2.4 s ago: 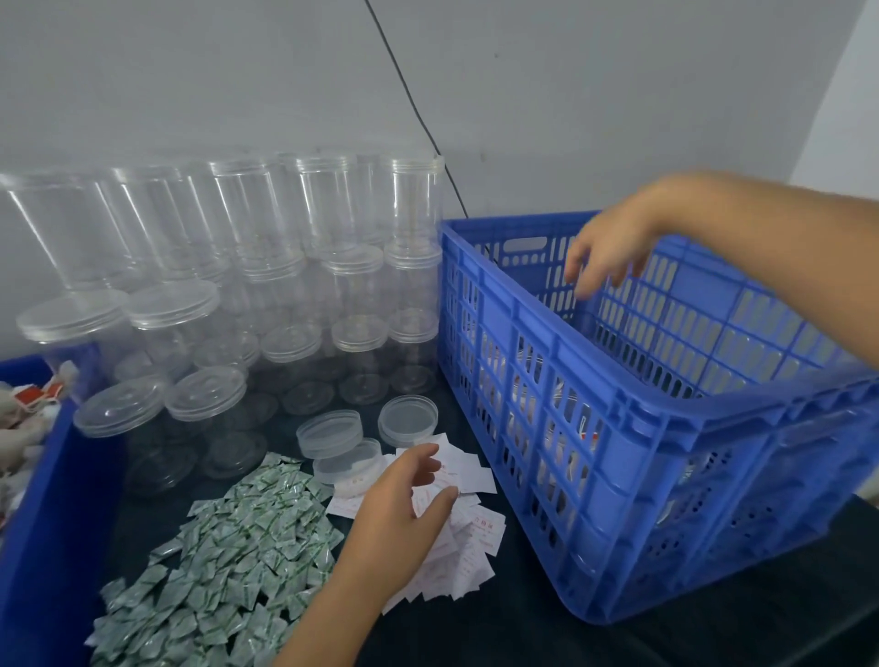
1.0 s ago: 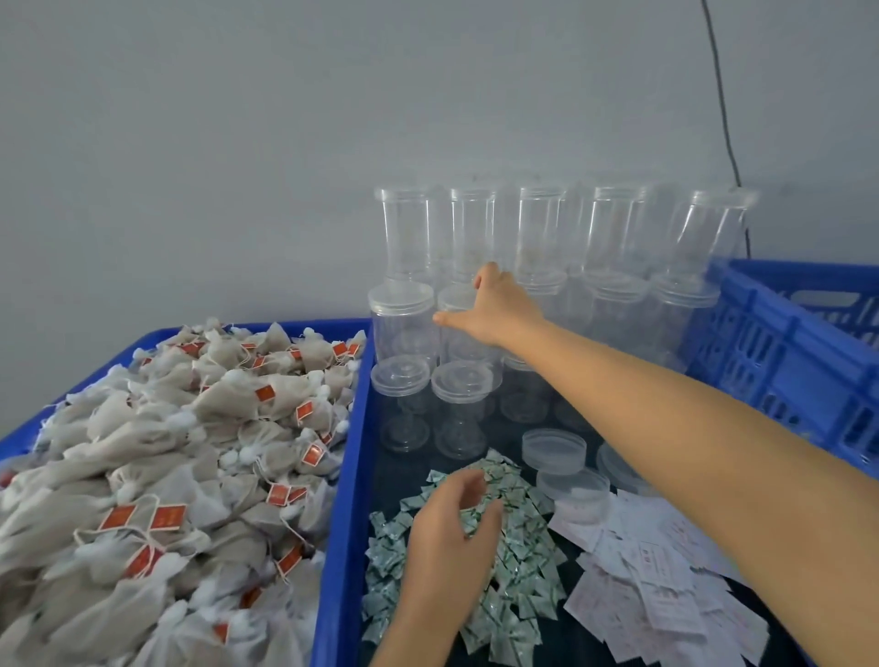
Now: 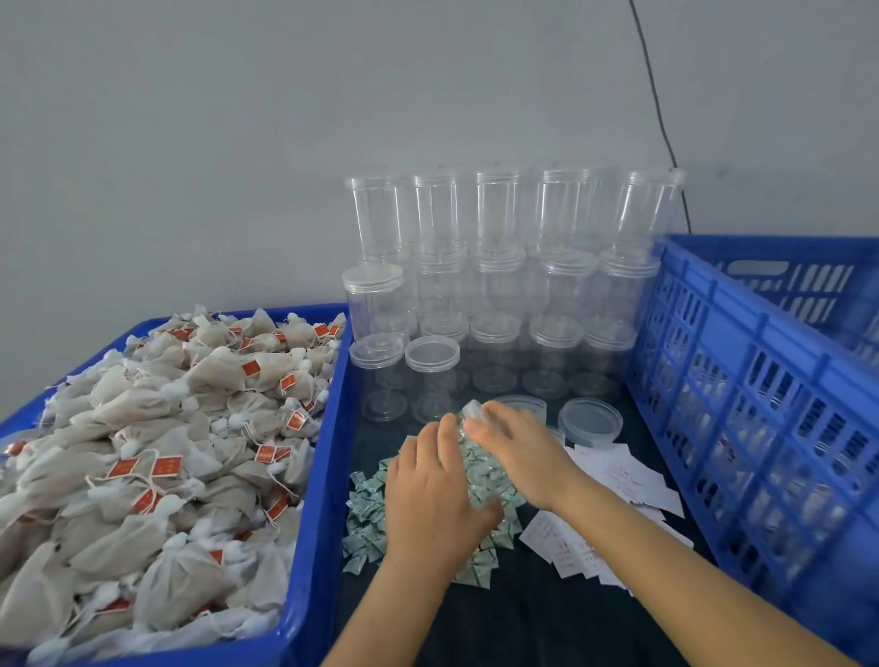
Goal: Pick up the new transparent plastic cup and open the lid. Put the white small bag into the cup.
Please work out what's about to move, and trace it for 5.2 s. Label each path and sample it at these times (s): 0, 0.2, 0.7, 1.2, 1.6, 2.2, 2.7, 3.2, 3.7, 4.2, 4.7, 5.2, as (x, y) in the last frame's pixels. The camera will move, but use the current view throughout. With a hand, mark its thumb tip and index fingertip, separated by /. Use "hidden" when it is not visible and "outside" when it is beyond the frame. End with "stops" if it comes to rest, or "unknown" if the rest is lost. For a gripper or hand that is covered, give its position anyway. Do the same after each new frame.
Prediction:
clear plastic jar: (471, 474) (471, 500) (476, 518) (486, 484) (443, 441) (434, 442) (433, 445) (437, 516) (396, 584) stops
clear round jar lid: (477, 415) (485, 430) (503, 421) (564, 360) (536, 386) (518, 398) stops
white tea bag: hidden hidden hidden hidden hidden hidden hidden hidden hidden hidden (292, 439) (279, 407)
left hand: (505, 517)/(453, 428) (514, 510)/(457, 420) (506, 489)/(551, 504) (484, 467)/(485, 441) (480, 461)/(405, 400) (474, 468)/(404, 402) (473, 467)/(403, 404) (460, 551)/(427, 463) (292, 443)/(298, 393) (313, 452)/(309, 441) (301, 447)/(297, 447) (287, 388)/(274, 402)
right hand: (463, 421)/(469, 430) (468, 450)/(455, 410) (501, 409)/(444, 412) (572, 335)/(555, 328) (510, 385)/(549, 376) (499, 405)/(539, 385) (474, 415)/(490, 379) (424, 540)/(434, 441) (382, 626)/(397, 502) (374, 618)/(398, 502) stops

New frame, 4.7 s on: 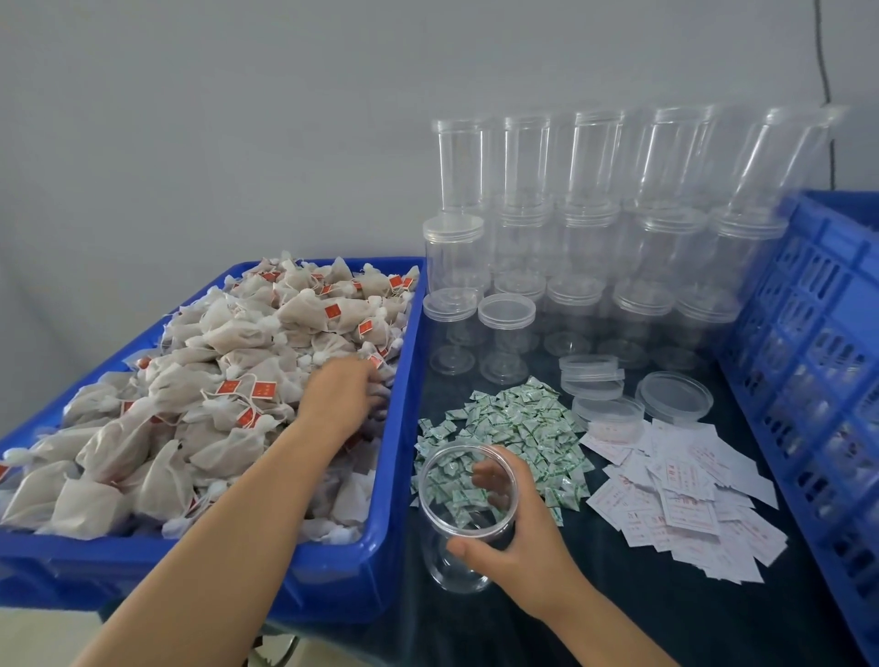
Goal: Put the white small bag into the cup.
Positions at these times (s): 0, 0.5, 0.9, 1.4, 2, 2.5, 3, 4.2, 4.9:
white tea bag: (368, 380) (361, 346) (423, 376) (468, 498) hidden hidden (462, 552) stops
left hand: (376, 388)/(373, 388) (369, 329)/(358, 341) (434, 359)/(422, 351) (486, 474)/(491, 471) (479, 517)/(489, 509) (483, 517)/(493, 511) (381, 343)/(383, 336) (339, 370)/(340, 351) (375, 363)/(355, 363)

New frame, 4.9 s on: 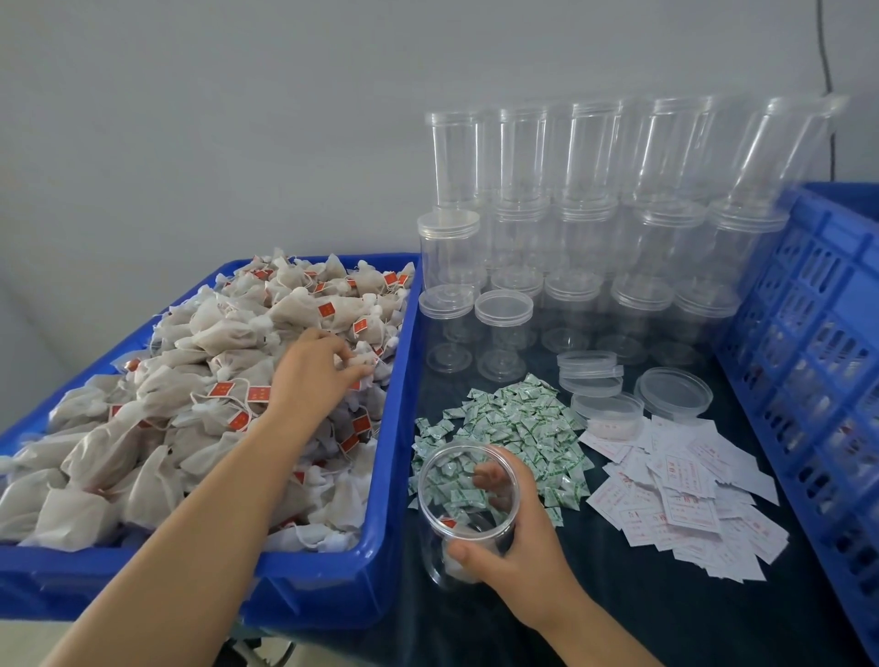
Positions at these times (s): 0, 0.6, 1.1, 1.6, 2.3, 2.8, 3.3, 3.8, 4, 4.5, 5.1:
white tea bag: hidden (359, 415) (376, 397) (455, 439) (463, 513) (457, 507) (453, 506) (449, 513) (452, 521) hidden hidden
white tea bag: (354, 369) (391, 335) (405, 312) (499, 337) (493, 457) (494, 445) (475, 406) (464, 465) (466, 479) (480, 518) hidden
left hand: (370, 363)/(350, 362) (400, 315)/(385, 332) (408, 291)/(401, 302) (499, 327)/(489, 330) (500, 446)/(485, 450) (492, 437)/(482, 434) (475, 399)/(466, 390) (467, 455)/(469, 447) (469, 467)/(473, 459) (502, 492)/(494, 490) (499, 498)/(495, 507)
right hand: (442, 553)/(473, 451) (439, 551)/(472, 451) (439, 551)/(473, 451) (440, 543)/(474, 450) (441, 532)/(472, 443) (441, 534)/(475, 440) (438, 541)/(474, 446) (442, 537)/(474, 446) (440, 537)/(476, 445) (439, 528)/(477, 441) (442, 536)/(477, 450)

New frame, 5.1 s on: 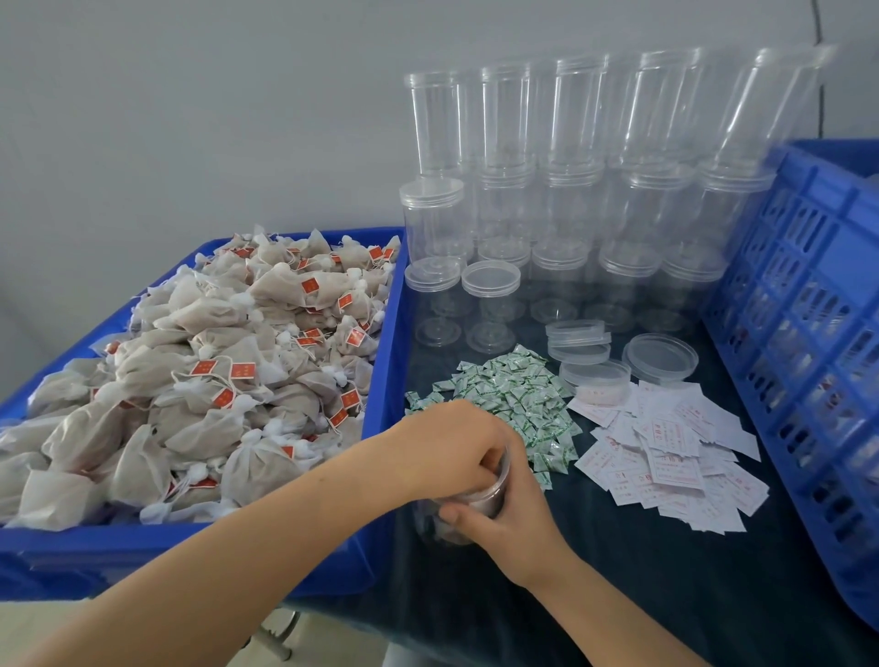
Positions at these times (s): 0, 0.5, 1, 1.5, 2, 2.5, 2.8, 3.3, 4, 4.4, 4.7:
white tea bag: hidden hidden hidden (275, 253) (271, 257) (298, 245) (335, 240) (446, 351) (468, 467) (482, 483) hidden
left hand: (488, 464)/(484, 472) (475, 498)/(473, 508) (372, 285)/(379, 291) (312, 299)/(295, 251) (278, 287)/(278, 273) (312, 247)/(293, 231) (357, 250)/(341, 230) (463, 375)/(463, 345) (466, 459)/(484, 440) (476, 454)/(469, 459) (474, 456)/(469, 461)
right hand: (432, 501)/(464, 417) (428, 509)/(459, 413) (429, 518)/(462, 418) (431, 524)/(461, 415) (436, 529)/(461, 422) (434, 527)/(460, 421) (433, 527)/(461, 425) (434, 523)/(466, 421) (435, 504)/(461, 414) (440, 509)/(463, 420) (443, 507)/(468, 423)

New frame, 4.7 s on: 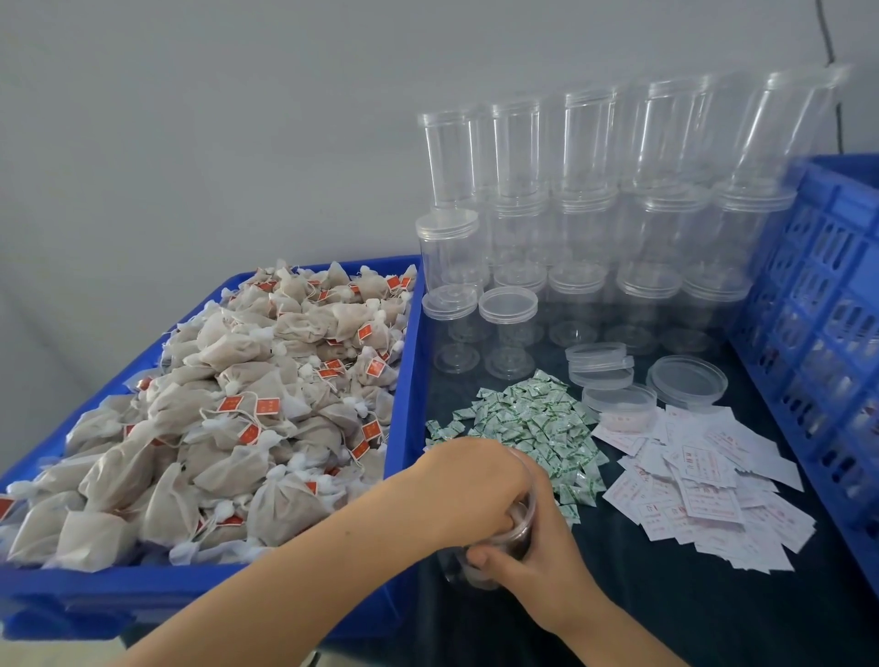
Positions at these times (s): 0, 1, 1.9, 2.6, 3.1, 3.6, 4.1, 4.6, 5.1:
white tea bag: hidden hidden hidden hidden (303, 394) (308, 392) (357, 350) (401, 326) (482, 400)
left hand: (498, 491)/(493, 495) (405, 507)/(417, 467) (338, 337)/(338, 323) (316, 404)/(300, 397) (291, 385)/(293, 382) (303, 376)/(311, 371) (367, 332)/(348, 343) (405, 308)/(390, 321) (486, 384)/(469, 392)

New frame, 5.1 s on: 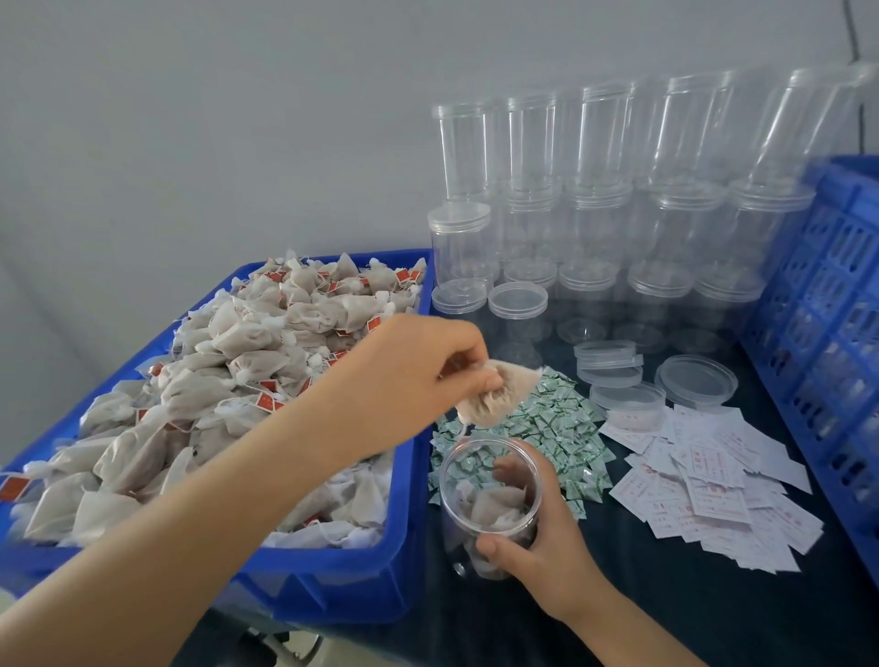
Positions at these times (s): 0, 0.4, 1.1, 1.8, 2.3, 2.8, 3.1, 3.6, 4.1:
white tea bag: (496, 392) (512, 445) (507, 508) (500, 498) (503, 498) (493, 511) (496, 516) stops
left hand: (501, 376)/(483, 384) (522, 427)/(503, 430) (502, 474)/(498, 476) (552, 551)/(502, 529) (540, 556)/(485, 534) (514, 432)/(502, 452) (514, 387)/(510, 392) (516, 420)/(514, 410) (520, 418)/(518, 418)
right hand: (471, 552)/(496, 450) (470, 545)/(491, 456) (470, 540)/(497, 444) (476, 531)/(495, 451) (468, 536)/(494, 446) (469, 548)/(496, 447) stops

